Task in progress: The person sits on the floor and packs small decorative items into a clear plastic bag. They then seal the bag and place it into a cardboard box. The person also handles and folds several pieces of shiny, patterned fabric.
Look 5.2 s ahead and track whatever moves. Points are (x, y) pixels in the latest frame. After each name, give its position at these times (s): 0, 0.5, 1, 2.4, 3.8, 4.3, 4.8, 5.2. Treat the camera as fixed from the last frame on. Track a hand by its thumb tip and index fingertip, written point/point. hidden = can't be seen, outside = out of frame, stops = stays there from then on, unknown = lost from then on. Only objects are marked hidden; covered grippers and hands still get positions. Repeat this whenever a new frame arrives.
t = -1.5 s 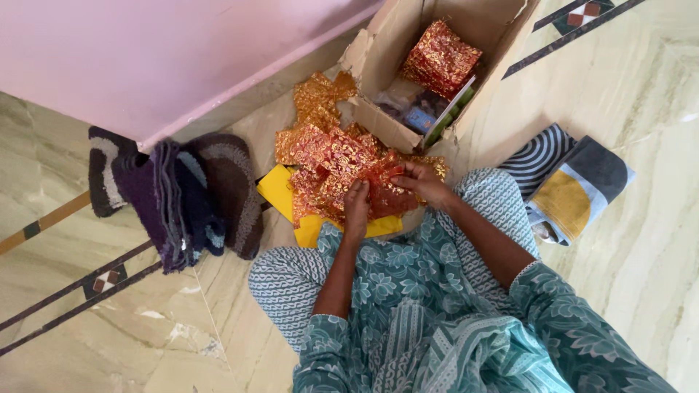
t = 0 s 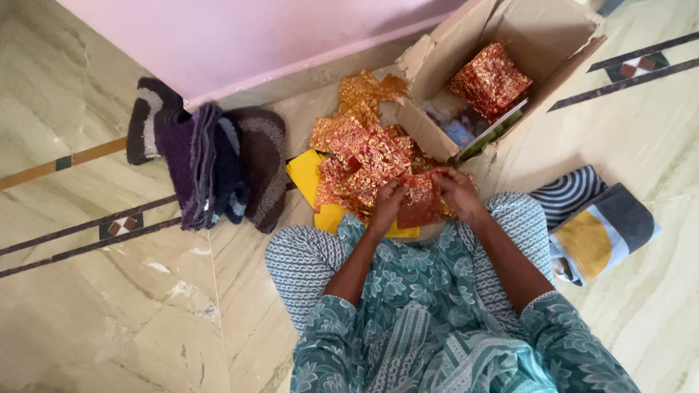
red and gold shiny fabric: (415, 199) (411, 195) (426, 197) (404, 187) (380, 171) (398, 177) stops
left hand: (406, 185)/(412, 181) (401, 184)/(406, 182) (470, 291)/(491, 281) (405, 180)/(404, 174) (336, 162)/(339, 159) (351, 165)/(356, 165) (359, 163)/(363, 174) (360, 164)/(365, 169)
right hand: (436, 175)/(433, 170) (432, 180)/(431, 175) (438, 179)/(439, 177) (422, 169)/(422, 165) (430, 164)/(432, 147) (448, 155)/(449, 146) (435, 160)/(434, 154) (437, 161)/(437, 155)

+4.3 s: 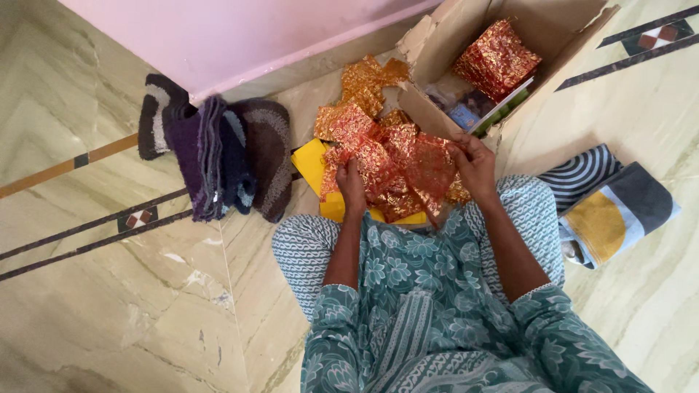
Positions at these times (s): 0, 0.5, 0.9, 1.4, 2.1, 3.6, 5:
left hand: (352, 159)/(357, 159) (360, 157)/(364, 167) (361, 157)/(366, 162) (366, 158)/(371, 164) (379, 162)/(383, 161) (399, 168)/(399, 166) (352, 155)/(353, 150)
right hand: (451, 148)/(452, 138) (438, 153)/(436, 146) (439, 154)/(438, 148) (429, 156)/(427, 146) (422, 168)/(420, 159) (421, 160)/(422, 143) (435, 182)/(437, 179)

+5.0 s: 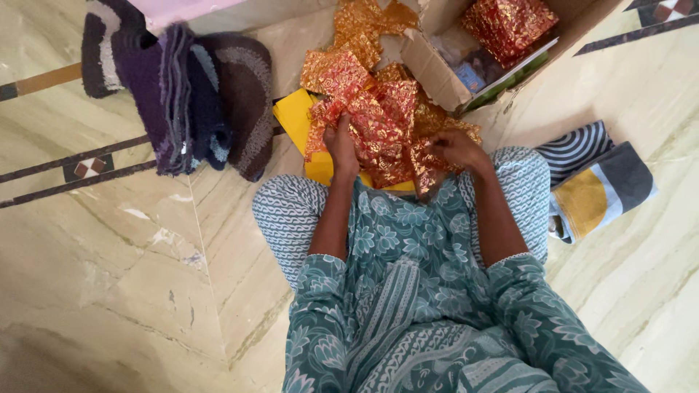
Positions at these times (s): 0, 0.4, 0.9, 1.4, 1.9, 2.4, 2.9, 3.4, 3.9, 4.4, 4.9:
red and gold shiny fabric: (384, 136) (385, 136) (386, 140) (383, 141) (391, 152) (393, 155) (402, 147) (398, 143) (400, 142) (371, 128) (367, 127)
left hand: (345, 115)/(346, 111) (346, 117)/(344, 111) (349, 120)/(349, 114) (364, 117)/(369, 114) (384, 132)/(393, 128) (400, 137)/(402, 133) (395, 133)/(401, 134) (391, 137)/(392, 131) (391, 133)/(394, 131) (332, 118)/(334, 111) (322, 118)/(325, 111)
right hand: (429, 152)/(430, 148) (431, 150)/(429, 128) (436, 153)/(443, 124) (414, 201)/(403, 198) (396, 134)/(393, 128) (397, 128)/(395, 116) (417, 133)/(420, 114) (413, 137)/(412, 132) (421, 132)/(416, 131) (431, 129)/(427, 126) (392, 157)/(393, 154)

